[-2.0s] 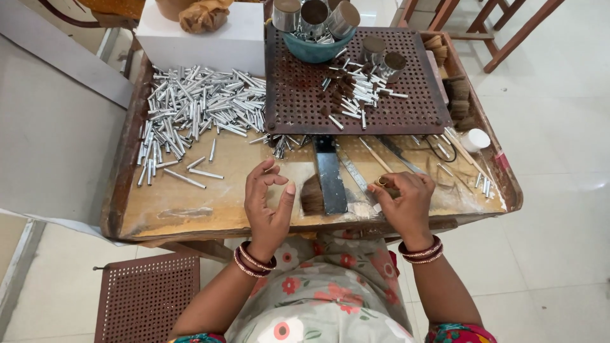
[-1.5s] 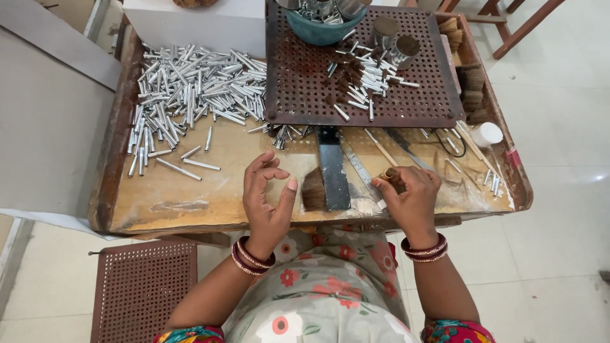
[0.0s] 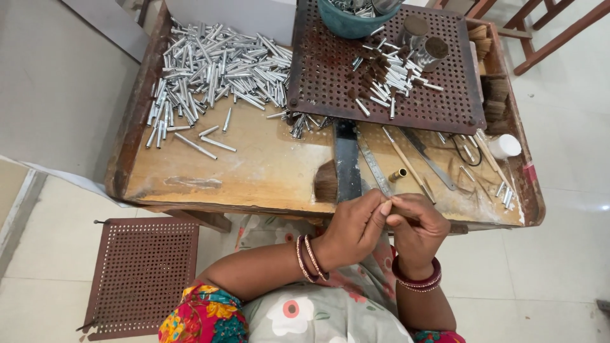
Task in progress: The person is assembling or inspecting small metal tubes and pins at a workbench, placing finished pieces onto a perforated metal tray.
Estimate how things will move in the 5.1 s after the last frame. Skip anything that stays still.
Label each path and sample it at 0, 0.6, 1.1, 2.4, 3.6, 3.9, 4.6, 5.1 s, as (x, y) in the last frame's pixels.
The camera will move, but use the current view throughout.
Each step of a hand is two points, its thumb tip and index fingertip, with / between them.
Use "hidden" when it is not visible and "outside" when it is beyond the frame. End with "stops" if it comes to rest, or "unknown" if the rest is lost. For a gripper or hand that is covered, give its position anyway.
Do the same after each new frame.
silver metal tube: hidden hidden (355, 182) (374, 223) (376, 219) (398, 187) (333, 157) (331, 156)
thin wooden stick with metal tip: (408, 164) (408, 164) (408, 164) (408, 164) (408, 164) (408, 164) (410, 144) (396, 182)
left hand: (388, 205)/(383, 210) (233, 117)/(232, 107) (338, 193)/(362, 176) (365, 227)/(367, 215) (368, 222)/(374, 214) (324, 151)/(326, 138) (336, 166)/(336, 165) (329, 160)/(333, 158)
right hand: (389, 218)/(396, 200) (423, 201)/(422, 200) (402, 207)/(400, 202) (382, 226)/(388, 214) (380, 223)/(387, 203) (410, 196)/(411, 189) (417, 159)/(425, 157) (413, 204)/(420, 196)

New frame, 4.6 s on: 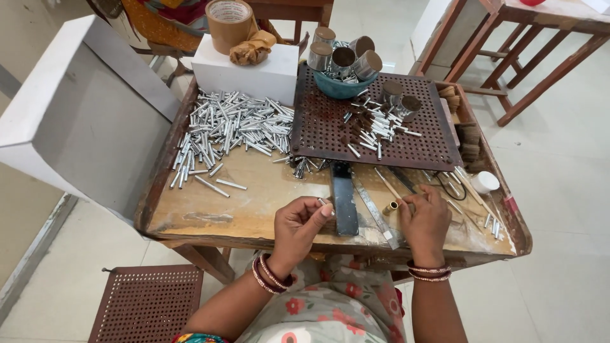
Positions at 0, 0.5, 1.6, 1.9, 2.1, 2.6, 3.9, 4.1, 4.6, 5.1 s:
silver metal tube: (322, 202) (321, 201) (350, 231) (356, 245) (360, 254) (357, 260) (398, 264) (399, 265) (360, 242) hidden
tuft of brown bristles: hidden hidden (342, 228) (357, 249) (368, 264) (367, 272) (392, 256) (393, 257) (360, 228) hidden
thin wooden stick with metal tip: (392, 190) (378, 220) (401, 199) stops
left hand: (325, 209)/(326, 209) (319, 204)/(323, 203) (347, 238)/(353, 236) (355, 250)/(357, 241) (348, 241)/(356, 240) (343, 240)/(350, 246) (377, 296)/(369, 287) (379, 296)/(371, 287) (364, 242)/(365, 244) (305, 198)/(305, 188)
right hand: (400, 203)/(407, 201) (396, 240)/(401, 233) (372, 248)/(375, 230) (360, 253)/(365, 246) (360, 258)/(367, 250) (359, 267)/(367, 261) (404, 273)/(402, 263) (405, 274)/(402, 264) (364, 275)/(363, 262) (392, 138)/(406, 119)

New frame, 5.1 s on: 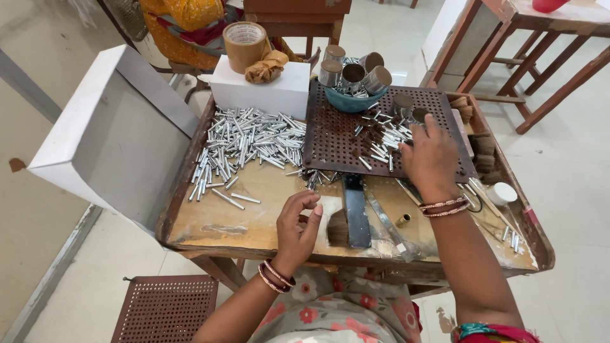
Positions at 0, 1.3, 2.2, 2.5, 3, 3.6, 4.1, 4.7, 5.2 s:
tuft of brown bristles: hidden hidden (356, 239) (363, 241) (375, 246) (388, 252) (406, 224) (401, 226) (402, 221)
left hand: (318, 206)/(317, 197) (319, 236)/(313, 212) (349, 236)/(347, 241) (357, 238)/(355, 239) (356, 234)/(355, 244) (385, 246)/(377, 255) (400, 237)/(402, 194) (396, 234)/(405, 190) (357, 217)/(354, 197)
right hand: (402, 145)/(415, 126) (334, 235)/(336, 232) (359, 240)/(365, 238) (360, 246)/(361, 229) (395, 246)/(411, 224) (398, 252)/(398, 250) (413, 219)/(411, 220) (401, 237)/(407, 212) (394, 236)/(415, 208)

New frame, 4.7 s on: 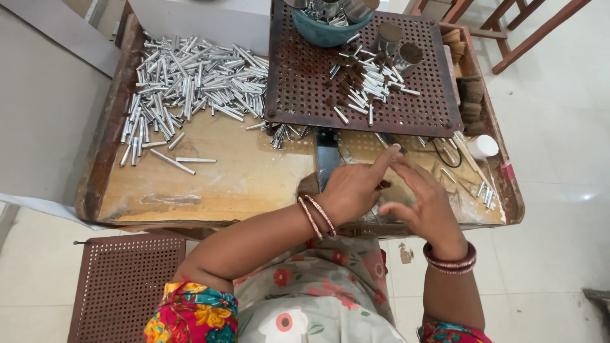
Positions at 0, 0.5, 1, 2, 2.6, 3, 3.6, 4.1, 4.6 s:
tuft of brown bristles: (385, 184) (387, 178) (391, 178) (394, 184) (396, 183) (377, 214) (284, 186) (303, 189) (310, 203)
left hand: (379, 192)/(393, 143) (338, 179)/(335, 155) (295, 167)/(291, 163) (296, 179)/(292, 172) (321, 190)/(315, 172) (367, 214)/(364, 214) (270, 186)/(278, 194) (293, 185)/(290, 193) (299, 199)/(298, 191)
right hand: (384, 197)/(393, 168) (377, 195)/(402, 165) (382, 184)/(387, 174) (376, 186)/(389, 181) (403, 183)/(403, 181) (394, 214)/(390, 209) (320, 214)/(322, 209) (311, 199)/(319, 200) (339, 192)/(342, 190)

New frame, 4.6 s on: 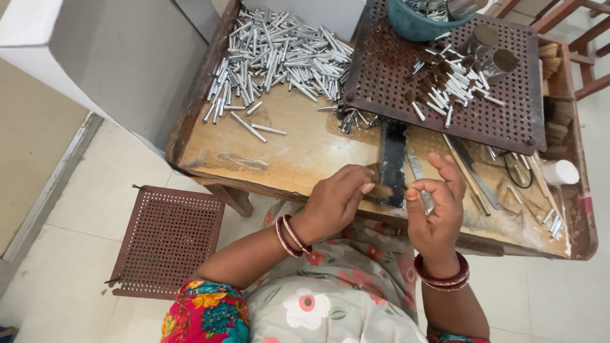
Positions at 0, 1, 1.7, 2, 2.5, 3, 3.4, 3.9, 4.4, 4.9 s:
small brass cylinder cup: (445, 188) (445, 188) (445, 188) (445, 188) (446, 187) (443, 191) (450, 189) (449, 190) (459, 177) (456, 187)
tuft of brown bristles: (379, 191) (398, 199) (427, 192) (438, 190) (454, 186) (447, 190) (459, 187) hidden hidden hidden
left hand: (369, 186)/(369, 178) (393, 199)/(386, 205) (421, 211)/(412, 216) (427, 216)/(416, 220) (441, 198)/(464, 143) (447, 193)/(474, 153) (426, 179)/(444, 127) (380, 186)/(399, 120) (359, 197)/(373, 93) (393, 232)/(426, 155)
right hand: (410, 188)/(411, 187) (393, 207)/(399, 197) (421, 241)/(431, 208) (423, 221)/(430, 212) (462, 183)/(460, 181) (451, 193)/(450, 188) (433, 218)/(477, 173) (438, 192)/(450, 188) (443, 184)/(457, 179) (442, 189)/(456, 186)

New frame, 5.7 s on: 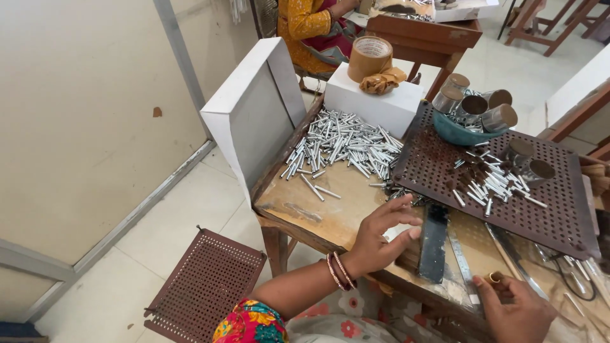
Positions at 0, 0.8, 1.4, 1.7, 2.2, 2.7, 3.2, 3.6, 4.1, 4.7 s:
tuft of brown bristles: hidden hidden (497, 280) (495, 290) (480, 296) (470, 294) hidden hidden hidden hidden
silver metal tube: hidden hidden hidden hidden hidden hidden hidden (370, 174) (386, 224) hidden
left hand: (416, 234)/(418, 224) (406, 235)/(407, 225) (409, 240)/(408, 230) (447, 270)/(450, 248) (473, 288)/(474, 290) (466, 285)/(460, 292) (340, 155)/(341, 152) (366, 176)/(368, 173) (378, 192)/(385, 186) (377, 231)/(386, 221)
right hand: (480, 280)/(495, 277) (476, 275)/(493, 278) (497, 274)/(500, 275) (511, 294)/(508, 290) (498, 308)/(488, 299) (468, 293)/(474, 296) (506, 295)/(504, 295) (494, 296)/(493, 296) (486, 297)/(483, 294) (487, 303)/(482, 298)

